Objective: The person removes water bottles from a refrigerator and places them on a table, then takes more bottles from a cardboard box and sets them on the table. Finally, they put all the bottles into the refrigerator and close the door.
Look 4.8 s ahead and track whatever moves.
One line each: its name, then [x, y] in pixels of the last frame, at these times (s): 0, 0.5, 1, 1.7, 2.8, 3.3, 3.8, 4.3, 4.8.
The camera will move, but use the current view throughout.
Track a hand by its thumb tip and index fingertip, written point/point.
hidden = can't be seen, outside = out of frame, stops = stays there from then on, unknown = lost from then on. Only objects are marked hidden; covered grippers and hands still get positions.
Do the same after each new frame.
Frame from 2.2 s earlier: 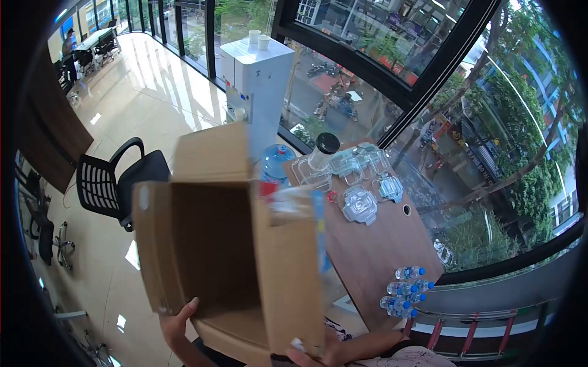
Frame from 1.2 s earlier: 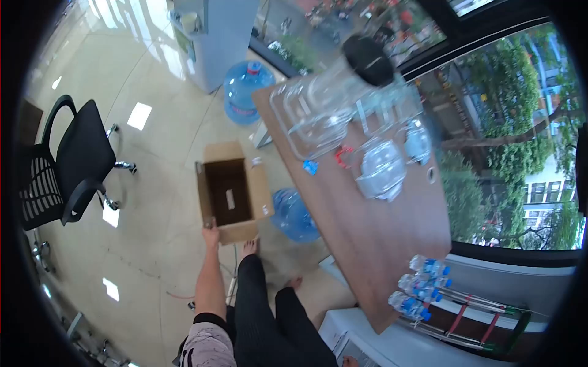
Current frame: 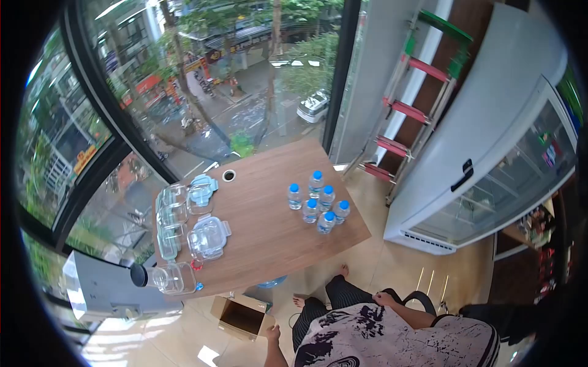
glass refrigerator door: [501, 183] [501, 183] [501, 183] [501, 183] [511, 180] [527, 242] [534, 257] stops
left hand: [279, 324]/[274, 327] [282, 306]/[283, 308] [296, 294]/[294, 294] [349, 277]/[341, 275] [315, 305]/[312, 305] [310, 278]/[307, 279] [325, 279]/[321, 277] [325, 240]/[318, 247] [325, 209]/[310, 199]
right hand: [370, 296]/[373, 297] [393, 293]/[393, 297] [414, 294]/[422, 298] [440, 185]/[446, 182] [451, 200]/[452, 200] [456, 264]/[456, 274] [481, 291]/[483, 301] [427, 249]/[431, 247] [323, 197]/[331, 184]

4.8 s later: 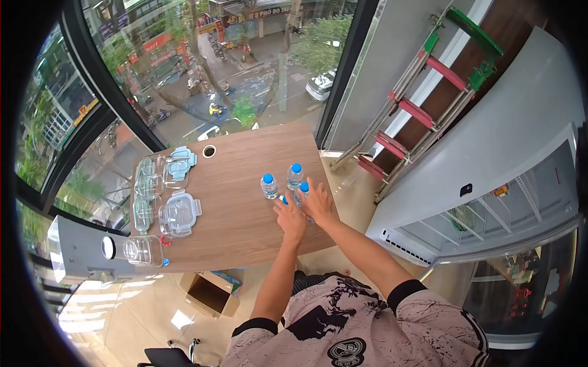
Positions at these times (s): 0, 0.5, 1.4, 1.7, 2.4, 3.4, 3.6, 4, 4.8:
small blue-capped water bottle: [287, 201] [286, 197] [429, 219] [479, 226] [471, 210] hidden hidden [472, 195] [476, 192]
small blue-capped water bottle: [304, 190] [303, 190] [458, 230] [476, 219] [479, 214] [488, 223] [483, 222] [488, 217] [482, 205]
small blue-capped water bottle: [295, 219] [293, 217] [450, 218] [490, 223] hidden hidden hidden [522, 203] [522, 203]
small blue-capped water bottle: [311, 214] [303, 221] [472, 234] hidden hidden [506, 225] stops
left hand: [299, 206]/[285, 192] [288, 195]/[282, 184] [426, 227]/[431, 214] [474, 231]/[479, 223] [470, 216]/[472, 209] [464, 206]/[463, 200] [462, 199]/[464, 190] [470, 197]/[473, 189] [474, 194]/[477, 186]
right hand: [299, 193]/[312, 180] [302, 192]/[312, 186] [456, 235]/[462, 227] [473, 223]/[479, 219] [476, 216]/[482, 212] [486, 220]/[487, 226] [485, 220]/[485, 226] [484, 220]/[485, 215] [478, 205]/[481, 200]

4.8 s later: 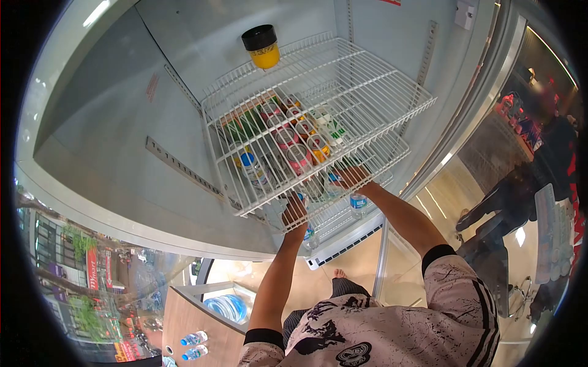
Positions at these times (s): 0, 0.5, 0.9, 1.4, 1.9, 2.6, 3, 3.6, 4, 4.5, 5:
small blue-capped water bottle: [308, 230] [308, 230] [308, 230] [308, 230] [308, 230] [308, 230] [291, 228] [281, 210] stops
small blue-capped water bottle: [358, 202] [358, 202] [358, 202] [358, 202] [357, 205] [354, 197] [347, 200] [350, 200] [318, 220] [298, 222] hidden
left hand: [303, 200]/[292, 194] [308, 208]/[297, 199] [306, 232]/[306, 227] [307, 266]/[308, 260] [328, 229]/[329, 228] [333, 224]/[320, 217] [305, 225]/[288, 217] [296, 211]/[280, 206] [301, 217]/[285, 207] [306, 284]/[299, 277] [195, 362]/[176, 364]
right hand: [331, 186]/[331, 171] [338, 195]/[339, 172] [361, 196]/[364, 189] [387, 172]/[390, 168] [370, 180]/[375, 178] [350, 176]/[356, 176] [345, 188]/[353, 179] [347, 201]/[357, 188] [308, 228]/[321, 213] [293, 227]/[304, 209] [254, 332]/[256, 323]

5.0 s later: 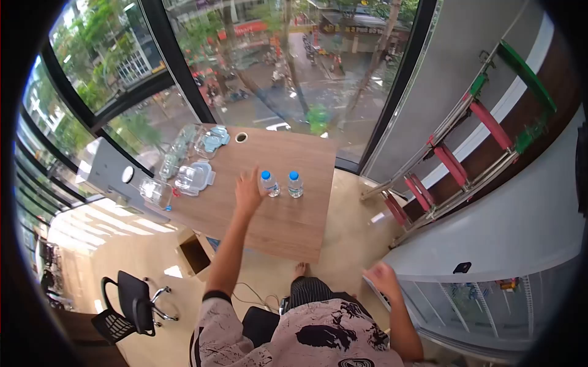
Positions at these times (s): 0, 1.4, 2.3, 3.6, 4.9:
glass refrigerator door: hidden hidden hidden outside [529, 286]
small blue-capped water bottle: [270, 183] [456, 301] [454, 275] hidden hidden
small blue-capped water bottle: [295, 183] [466, 312] [469, 300] hidden hidden
left hand: [268, 192]/[255, 166] [457, 310]/[463, 293] [459, 295]/[460, 279] [352, 270]/[362, 257] [353, 297]/[355, 286]
right hand: [363, 273]/[373, 272] [460, 307]/[469, 315] [461, 298]/[473, 300] [349, 350]/[358, 362] [413, 276]/[409, 286]

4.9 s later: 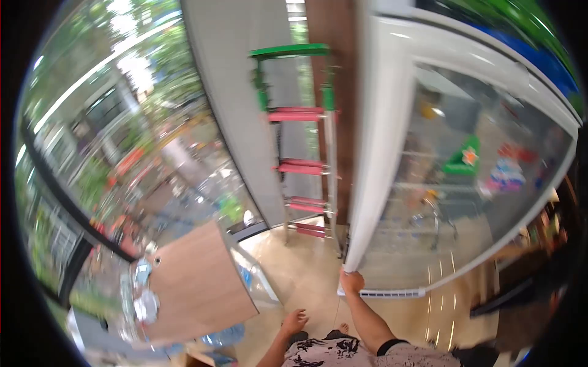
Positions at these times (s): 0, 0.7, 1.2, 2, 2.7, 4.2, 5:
cardboard LaVie box: [208, 358] [208, 358] [208, 358] [208, 358] outside outside [147, 299]
glass refrigerator door: [455, 174] [439, 197] hidden hidden hidden [417, 242] [417, 242]
left hand: [308, 319]/[303, 310] outside [244, 360]/[245, 360] outside [219, 365]/outside outside [143, 315]/[140, 317]
right hand: [342, 269]/[349, 277] [342, 284]/[348, 289] [294, 297]/[300, 287] [196, 325]/[186, 314] [204, 326]/[195, 316] [219, 335]/[220, 325] [270, 322]/[275, 316]

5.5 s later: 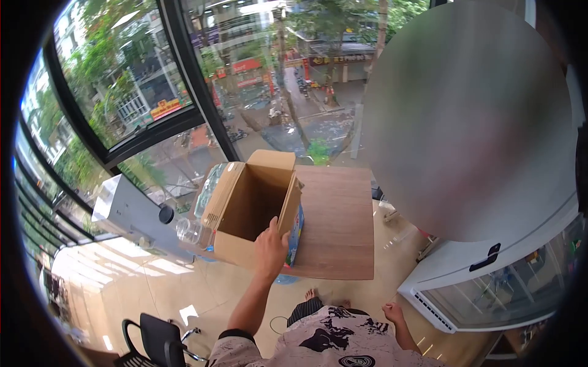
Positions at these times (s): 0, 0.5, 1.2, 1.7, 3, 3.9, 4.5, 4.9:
cardboard LaVie box: [257, 211] [280, 214] stops
glass refrigerator door: [501, 284] [501, 284] [532, 272] [538, 287] hidden hidden hidden hidden
small blue-capped water bottle: hidden hidden hidden hidden hidden [487, 290] [459, 266] [355, 223]
small blue-capped water bottle: hidden hidden hidden hidden hidden hidden [502, 281] [449, 274]
left hand: [287, 236]/[276, 223] [353, 298]/[354, 289] [432, 304]/[437, 295] [424, 279]/[426, 277] [496, 274]/[504, 263] [487, 299]/[489, 290] [459, 268]/[460, 259] [362, 224]/[354, 221]
right hand: [382, 307]/[386, 305] [484, 269]/[484, 276] [466, 266]/[471, 264] [452, 284]/[455, 287] [507, 270]/[515, 272] [499, 274]/[501, 271] [502, 287]/[512, 281] [452, 277]/[461, 268]

